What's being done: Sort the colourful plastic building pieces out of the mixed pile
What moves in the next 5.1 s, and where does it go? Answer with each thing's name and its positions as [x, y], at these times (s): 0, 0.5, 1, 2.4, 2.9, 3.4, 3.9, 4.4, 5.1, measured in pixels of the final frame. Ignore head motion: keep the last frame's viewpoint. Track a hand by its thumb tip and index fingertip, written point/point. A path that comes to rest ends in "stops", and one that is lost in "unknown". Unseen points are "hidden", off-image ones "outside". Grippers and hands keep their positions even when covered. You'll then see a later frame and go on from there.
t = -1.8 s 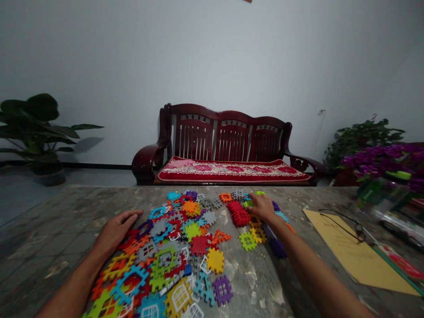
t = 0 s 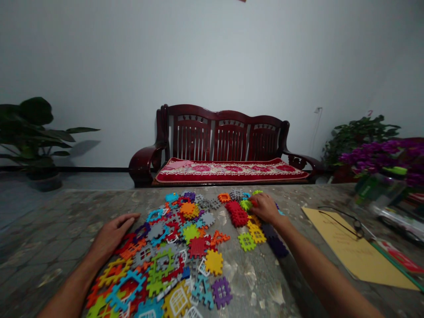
grey gear piece: [207, 218] [207, 218] [207, 218] [204, 219] [206, 218] [208, 217] [210, 219] [207, 220] [201, 225]
left hand: [134, 218]/[138, 217] [134, 218]/[138, 217] [134, 218]/[138, 217] [134, 218]/[139, 217] [135, 219]/[139, 217] [134, 219]/[140, 217] [136, 220]/[142, 217] [136, 221]/[141, 217] [139, 226]/[143, 222]
right hand: [253, 206]/[249, 201] [255, 203]/[251, 198] [249, 206]/[246, 205] [205, 227]/[207, 210] [208, 226]/[209, 208] [211, 226]/[210, 207] [214, 227]/[207, 213] [207, 223]/[202, 213] [197, 252]/[198, 235]

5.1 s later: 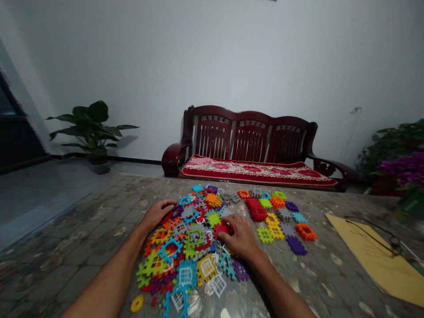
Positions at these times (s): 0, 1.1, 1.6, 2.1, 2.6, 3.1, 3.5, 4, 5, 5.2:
red square piece: [221, 231] [234, 215] [233, 216] [233, 216] [232, 218] [232, 218] [233, 219] [234, 218] [252, 203] [255, 192]
right hand: [221, 235]/[221, 222] [239, 211]/[241, 214] [241, 215]/[242, 215] [234, 222]/[236, 208] [234, 219]/[237, 210] [237, 227]/[232, 211] [230, 225]/[229, 211] [230, 224]/[231, 207] [252, 196]/[253, 187] [251, 198]/[251, 187]

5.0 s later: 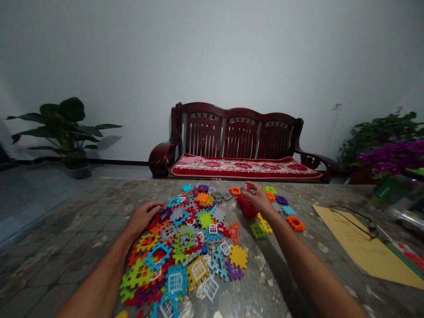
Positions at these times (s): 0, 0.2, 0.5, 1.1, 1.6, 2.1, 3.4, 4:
red square piece: [243, 200] [246, 188] [245, 191] [242, 197] stops
right hand: [243, 193]/[244, 183] [243, 194]/[242, 183] [242, 199]/[241, 189] [247, 196]/[243, 193] [239, 197]/[246, 194] [241, 200]/[245, 193] [231, 211]/[225, 207] [222, 219]/[221, 208]

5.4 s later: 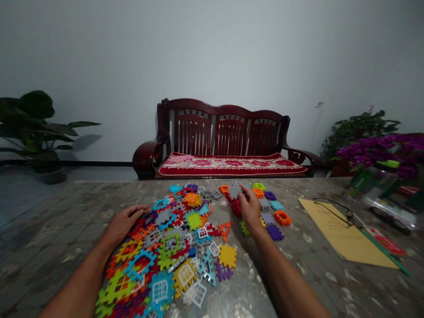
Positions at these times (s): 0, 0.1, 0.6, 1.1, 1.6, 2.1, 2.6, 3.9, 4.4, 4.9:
grey gear piece: [235, 190] [248, 188] [267, 199] [264, 201] stops
light blue gear piece: [204, 209] [204, 209] [204, 209] [204, 209] [204, 209] [204, 209] [204, 209] [206, 211] [214, 213] [215, 210]
right hand: [241, 195]/[239, 186] [254, 190]/[254, 182] [273, 198]/[270, 194] [271, 200]/[268, 196] [271, 202]/[267, 200] [271, 202]/[268, 201] [236, 203]/[230, 200] [212, 217]/[207, 215] [220, 209]/[215, 205] [217, 213]/[215, 207]

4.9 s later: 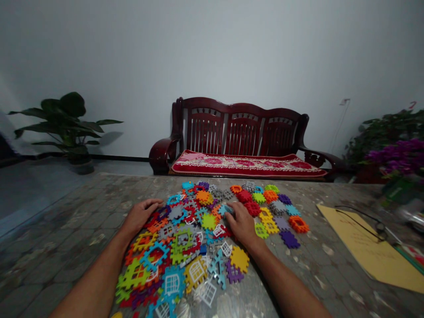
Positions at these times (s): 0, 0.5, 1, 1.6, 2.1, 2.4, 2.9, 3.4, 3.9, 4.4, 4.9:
light blue gear piece: [226, 209] [222, 211] [222, 212] [221, 213] [253, 188] [288, 193] [290, 206] [289, 208] stops
right hand: [228, 213]/[226, 206] [224, 218]/[223, 206] [224, 219]/[223, 205] [223, 220]/[222, 204] [254, 196]/[255, 183] [287, 198]/[287, 187] [299, 213]/[287, 199] [296, 214]/[285, 200] [298, 214]/[286, 201] [253, 212]/[250, 198] [217, 274]/[218, 226]

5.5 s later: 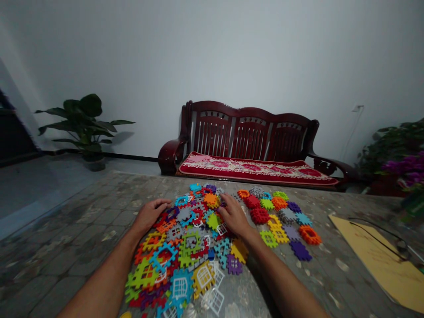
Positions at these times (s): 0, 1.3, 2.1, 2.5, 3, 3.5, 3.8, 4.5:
grey open frame piece: hidden [225, 199] [226, 202] [235, 201] [228, 203] [228, 204] [227, 204] [227, 196]
right hand: [221, 209]/[218, 196] [226, 208]/[222, 199] [225, 206]/[224, 203] [234, 201]/[233, 195] [233, 208]/[228, 197] [226, 210]/[226, 197] [226, 210]/[225, 198] [228, 202]/[228, 188]

